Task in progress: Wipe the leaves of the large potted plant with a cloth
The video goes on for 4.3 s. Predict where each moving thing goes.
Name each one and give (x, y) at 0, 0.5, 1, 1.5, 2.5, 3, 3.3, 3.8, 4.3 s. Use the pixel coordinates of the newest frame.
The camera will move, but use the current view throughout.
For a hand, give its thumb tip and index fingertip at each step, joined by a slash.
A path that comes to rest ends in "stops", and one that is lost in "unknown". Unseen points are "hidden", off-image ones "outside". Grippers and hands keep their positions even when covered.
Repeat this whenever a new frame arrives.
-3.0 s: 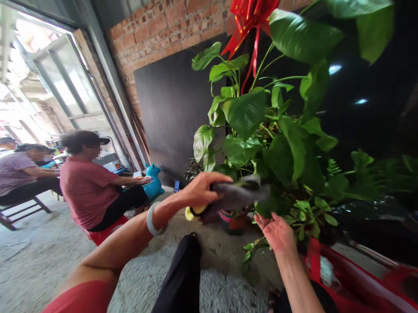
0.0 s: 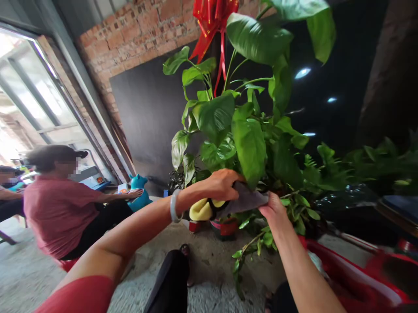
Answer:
gray and yellow cloth: (238, 201) (239, 222) (238, 238) (244, 246) (224, 186) (236, 265) (239, 221) (241, 209) (238, 201)
left hand: (236, 190)/(248, 184) (235, 216)/(246, 206) (247, 303)/(254, 266) outside (206, 201)/(206, 209) (214, 208)/(213, 207) (228, 208)/(228, 201) (220, 202)/(223, 207) unknown
right hand: (257, 185)/(261, 184) (272, 213)/(276, 209) (244, 268)/(246, 264) (231, 268)/(243, 267) (214, 196)/(235, 186) (230, 254)/(248, 248) (232, 219)/(254, 215) (234, 211)/(255, 207) (231, 208)/(252, 204)

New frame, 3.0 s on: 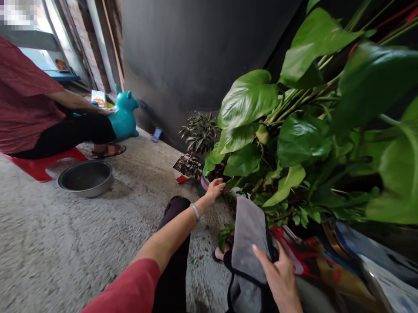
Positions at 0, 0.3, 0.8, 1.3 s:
gray and yellow cloth: (250, 248) (267, 214) (274, 205) (274, 196)
left hand: (228, 182)/(225, 180) (245, 189)/(242, 181) (240, 181)/(238, 185) unknown
right hand: (254, 241)/(261, 236) (268, 214)/(281, 214) (273, 207)/(286, 208) (269, 202)/(284, 203)

